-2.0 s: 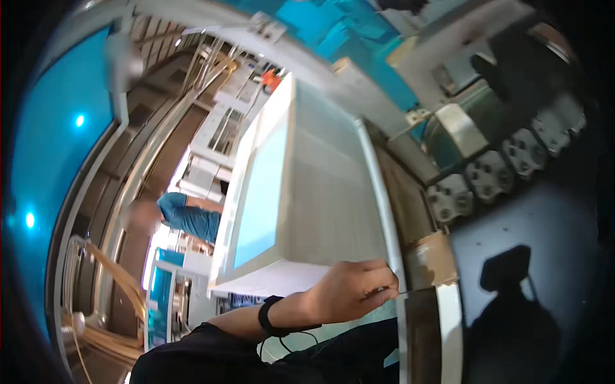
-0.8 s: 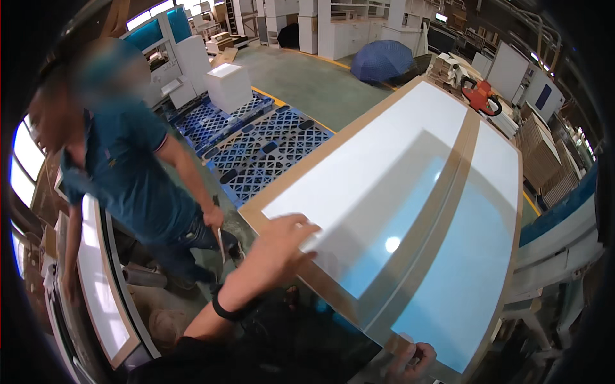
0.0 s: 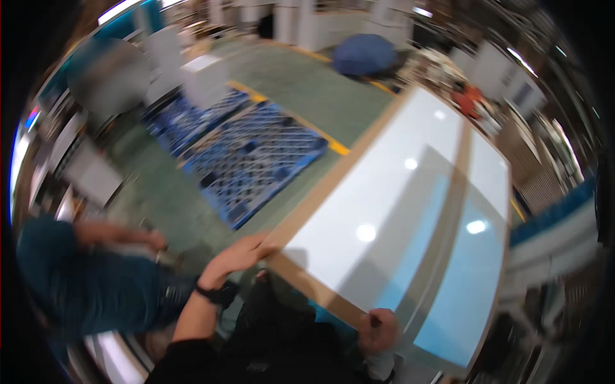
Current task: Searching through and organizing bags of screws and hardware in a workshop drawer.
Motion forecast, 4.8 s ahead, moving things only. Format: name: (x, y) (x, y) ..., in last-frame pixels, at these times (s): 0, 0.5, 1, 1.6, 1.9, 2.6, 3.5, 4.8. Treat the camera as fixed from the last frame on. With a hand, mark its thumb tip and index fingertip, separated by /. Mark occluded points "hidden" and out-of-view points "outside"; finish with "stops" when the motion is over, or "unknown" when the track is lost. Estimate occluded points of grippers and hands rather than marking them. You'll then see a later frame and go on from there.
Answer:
small metal bit: (374, 321) (279, 167) (346, 195) (359, 168) (354, 165) (350, 164) (375, 164) hidden
left hand: (269, 245)/(270, 245) (280, 176)/(288, 168) (341, 196)/(353, 189) (358, 170)/(366, 170) (362, 167)/(367, 166) (349, 169)/(358, 173) (364, 167)/(383, 171) (329, 225)/(326, 237)
right hand: (357, 315)/(369, 314) (324, 274)/(332, 280) (318, 256)/(326, 265) (284, 302)/(286, 317) (290, 278)/(297, 310) (287, 274)/(293, 305) (289, 266)/(289, 280) (278, 270)/(275, 272)

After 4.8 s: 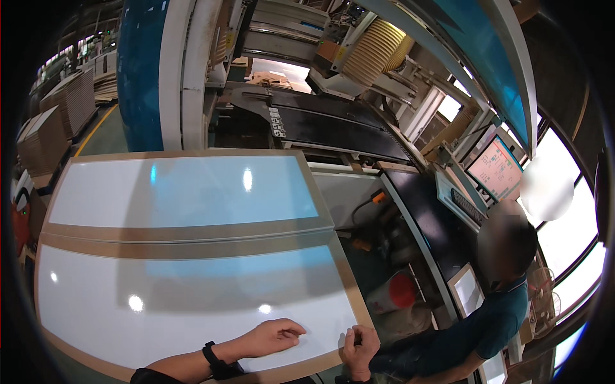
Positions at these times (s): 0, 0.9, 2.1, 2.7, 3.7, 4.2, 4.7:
left hand: (297, 340)/(303, 334) (269, 315)/(281, 317) (267, 314)/(275, 320) (267, 320)/(274, 321) (267, 317)/(273, 319) (265, 317)/(271, 321) (258, 309)/(262, 316)

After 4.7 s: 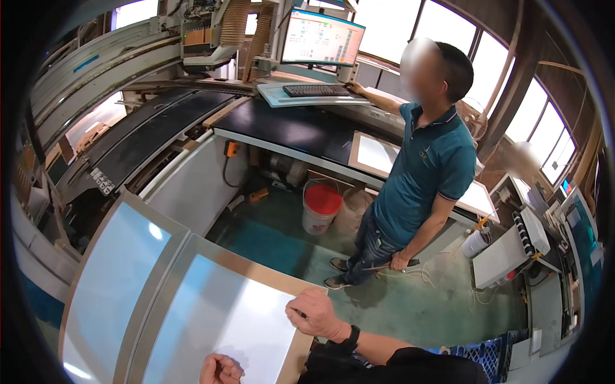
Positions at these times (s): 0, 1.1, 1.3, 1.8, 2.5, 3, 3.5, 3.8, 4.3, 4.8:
small metal bit: (300, 313) (297, 278) (297, 272) hidden hidden hidden hidden hidden hidden (313, 194)
left hand: (212, 360)/(220, 362) (247, 283)/(254, 285) (246, 288)/(256, 290) (252, 291)/(262, 290) (250, 282)/(258, 278) (297, 274)/(300, 269) (403, 209)/(403, 208) (384, 209)/(386, 206) (340, 195)/(341, 192) (320, 188)/(319, 189)
right hand: (289, 311)/(292, 310) (284, 311)/(276, 290) (284, 307)/(277, 289) (282, 305)/(280, 292) (303, 300)/(303, 287) (344, 283)/(344, 271) (377, 258)/(361, 258) (370, 247)/(359, 250) (363, 209)/(359, 211) (325, 197)/(321, 201)

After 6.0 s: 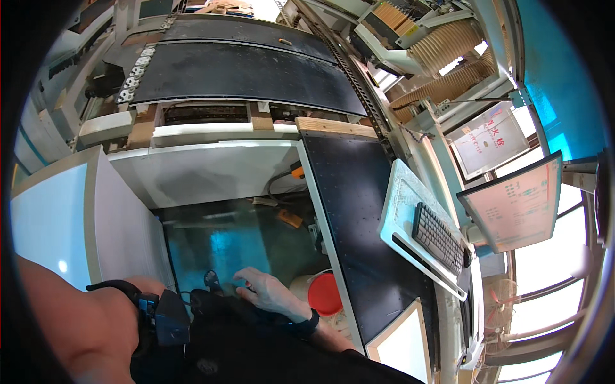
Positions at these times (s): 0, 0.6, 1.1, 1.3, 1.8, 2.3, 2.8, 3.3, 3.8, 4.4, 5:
right hand: (241, 290)/(238, 278) (266, 280)/(264, 273) (255, 257)/(255, 247) (255, 257)/(255, 247) (257, 247)/(257, 239) (291, 202)/(296, 192) (317, 211)/(330, 198) (320, 214)/(340, 205) stops

